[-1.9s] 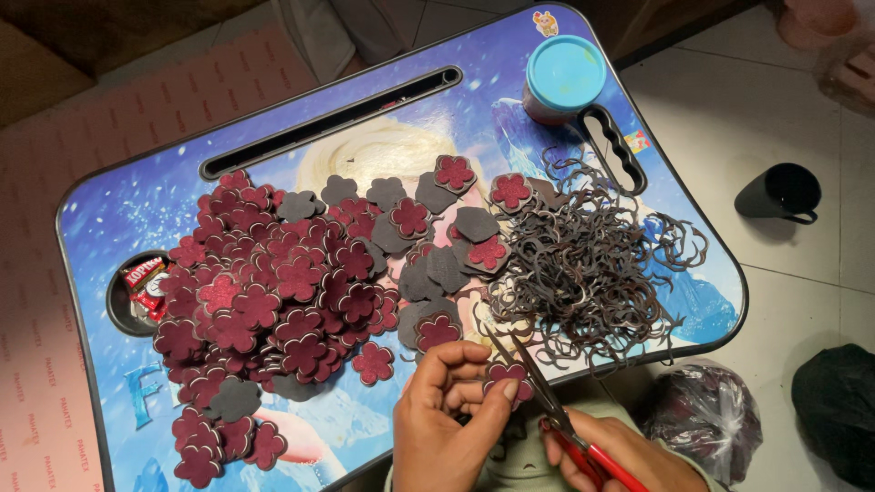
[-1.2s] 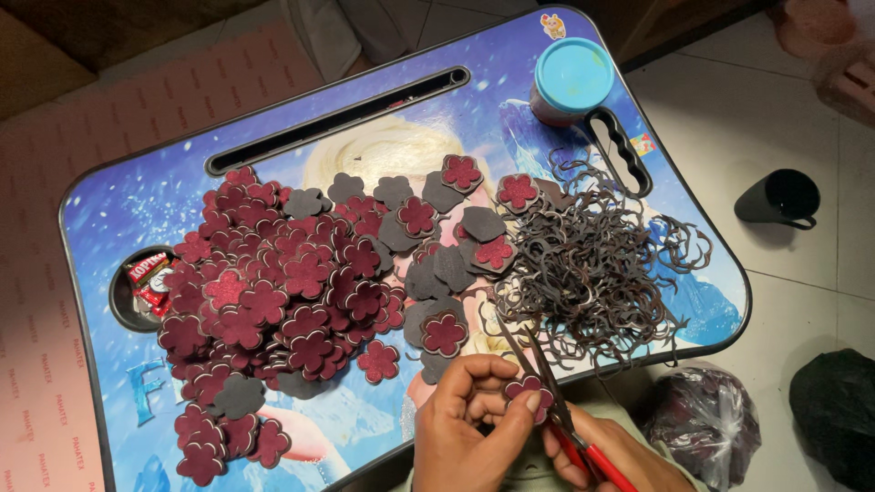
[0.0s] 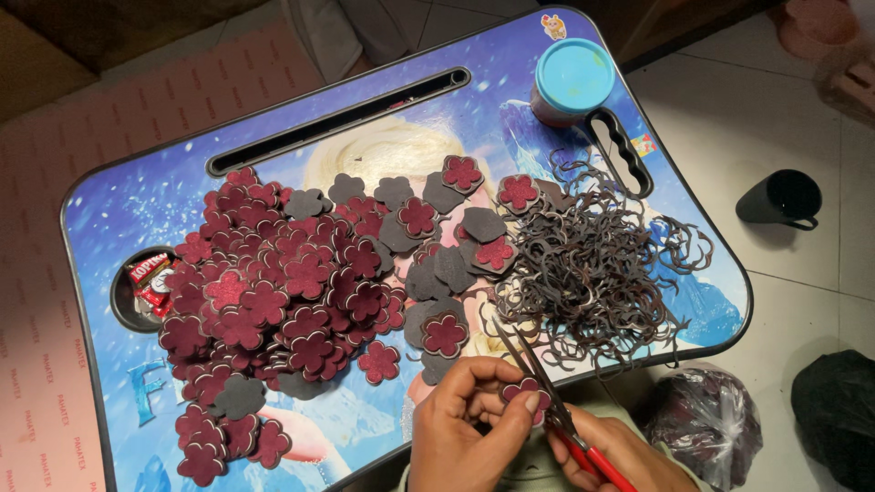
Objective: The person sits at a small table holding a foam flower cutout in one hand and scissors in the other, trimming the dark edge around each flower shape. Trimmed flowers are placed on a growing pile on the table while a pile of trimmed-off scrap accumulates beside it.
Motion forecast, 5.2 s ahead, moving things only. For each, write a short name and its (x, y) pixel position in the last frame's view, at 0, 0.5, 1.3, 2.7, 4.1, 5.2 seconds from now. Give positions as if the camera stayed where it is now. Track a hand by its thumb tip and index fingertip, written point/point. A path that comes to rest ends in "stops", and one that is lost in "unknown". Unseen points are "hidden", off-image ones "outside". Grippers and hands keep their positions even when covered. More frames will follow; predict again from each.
maroon foam flower cutout: (525, 400) (509, 393) (516, 397) (504, 386) (519, 395) (532, 399)
left hand: (530, 397)/(516, 374) (516, 392)/(496, 358) (526, 397)/(503, 359) (510, 391)/(484, 347) (517, 399)/(508, 369) (534, 399)/(517, 372)
right hand: (575, 485)/(541, 400) (566, 467)/(546, 437) (564, 487)/(538, 436) (568, 479)/(548, 420) (562, 484)/(527, 410) (554, 430)/(519, 403)

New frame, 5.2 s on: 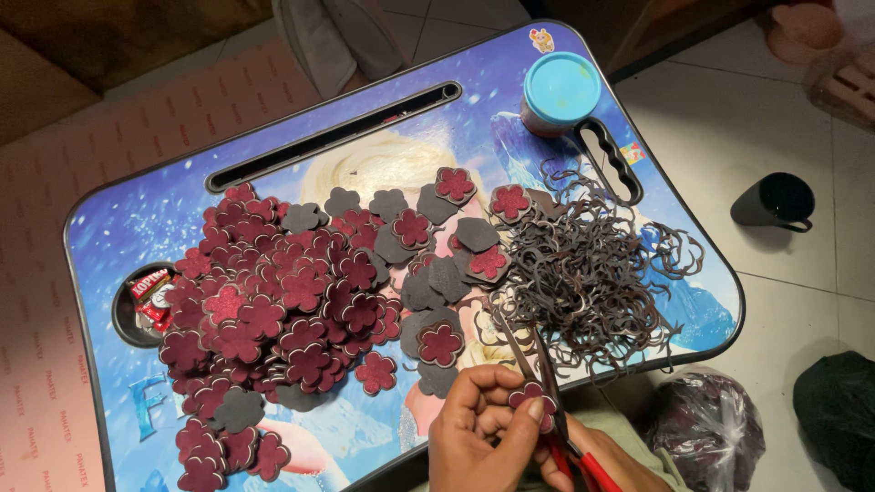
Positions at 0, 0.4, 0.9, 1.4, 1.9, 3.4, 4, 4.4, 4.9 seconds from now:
maroon foam flower cutout: (532, 406) (533, 406) (523, 403) (509, 400) (510, 404) (493, 391) (509, 400) (531, 411) (529, 412)
left hand: (534, 406)/(517, 379) (534, 404)/(517, 378) (522, 405)/(510, 373) (507, 399)/(492, 365) (518, 405)/(491, 359) (494, 398)/(461, 349) (506, 405)/(478, 359) (532, 415)/(515, 386) (531, 415)/(514, 384)
right hand: (555, 437)/(520, 410) (557, 448)/(533, 429) (559, 462)/(536, 427) (566, 483)/(538, 430) (555, 478)/(523, 419) outside/(554, 459) (556, 490)/(536, 449) (550, 468)/(525, 413) (554, 467)/(528, 413)

